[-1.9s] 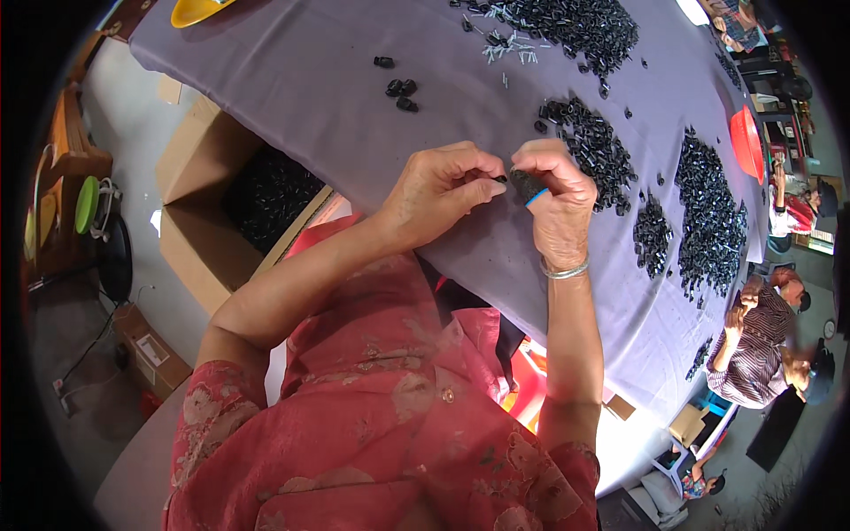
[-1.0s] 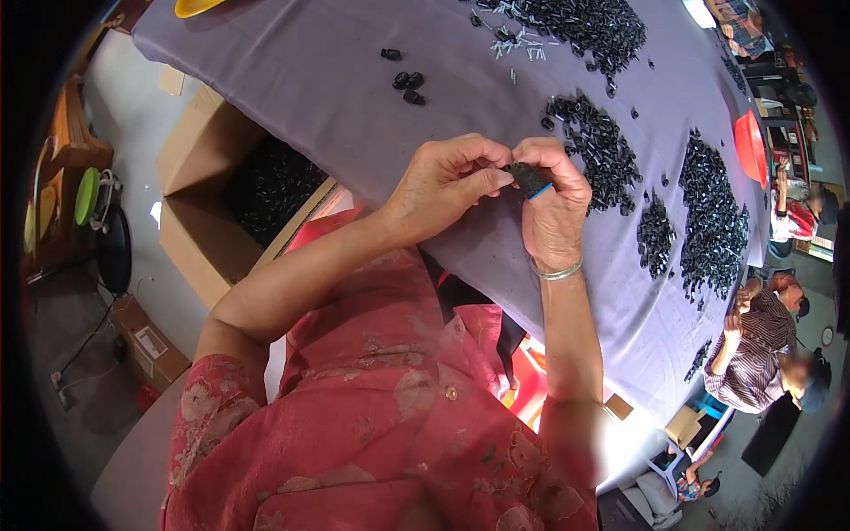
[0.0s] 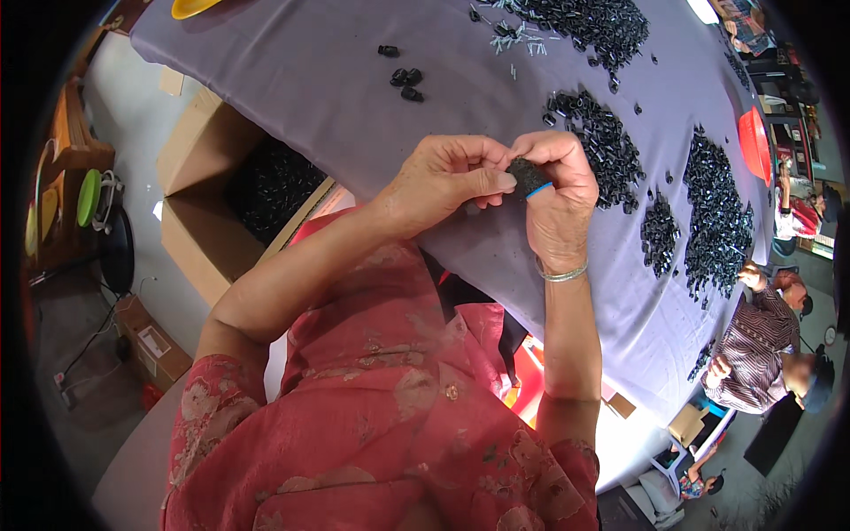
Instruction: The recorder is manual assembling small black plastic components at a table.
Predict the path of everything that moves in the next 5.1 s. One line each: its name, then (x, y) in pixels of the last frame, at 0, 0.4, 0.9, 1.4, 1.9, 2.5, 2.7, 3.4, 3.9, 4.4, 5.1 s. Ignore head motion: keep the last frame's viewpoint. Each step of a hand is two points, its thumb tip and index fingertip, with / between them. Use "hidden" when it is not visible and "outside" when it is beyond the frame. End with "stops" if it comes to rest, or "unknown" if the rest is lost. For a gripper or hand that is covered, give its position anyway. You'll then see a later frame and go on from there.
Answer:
small black plastic clip piece: hidden hidden (508, 174) (507, 182) (498, 187) (487, 154) (491, 151) (493, 152) (498, 156) (494, 157) hidden
small black plastic cap piece: hidden hidden hidden hidden hidden hidden hidden (524, 148) (508, 154) (503, 154) hidden
left hand: (511, 179)/(514, 176) (508, 180)/(512, 179) (506, 183)/(514, 177) (502, 188)/(508, 184) (493, 194)/(500, 186) (485, 162)/(493, 155) (488, 163)/(493, 155) (490, 163)/(497, 152) (491, 165)/(500, 153) (490, 170)/(500, 124) (480, 173)/(507, 130)
right hand: (515, 168)/(530, 157) (521, 173)/(521, 159) (525, 176)/(521, 152) (530, 183)/(516, 149) (534, 194)/(538, 161) (567, 131)/(547, 108) (567, 136)/(554, 116) (528, 156)/(526, 143) (521, 154)/(513, 140) (517, 158)/(508, 140) (513, 177)/(497, 163)

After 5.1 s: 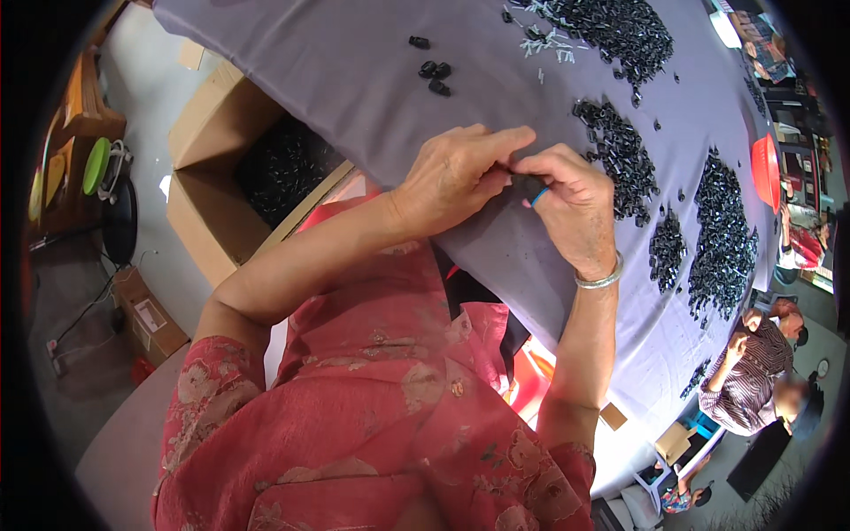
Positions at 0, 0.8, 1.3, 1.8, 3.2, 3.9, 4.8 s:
left hand: (499, 174)/(531, 134) (485, 189)/(525, 152) (489, 185)/(522, 136) (508, 186)/(515, 132) (490, 209)/(501, 157) (495, 178)/(505, 161) (518, 194)/(521, 169)
right hand: (531, 181)/(517, 165) (524, 201)/(517, 187) (524, 193)/(522, 183) (533, 127)/(533, 103) (499, 159)/(509, 131) (581, 171)/(582, 159) (540, 194)/(528, 179)

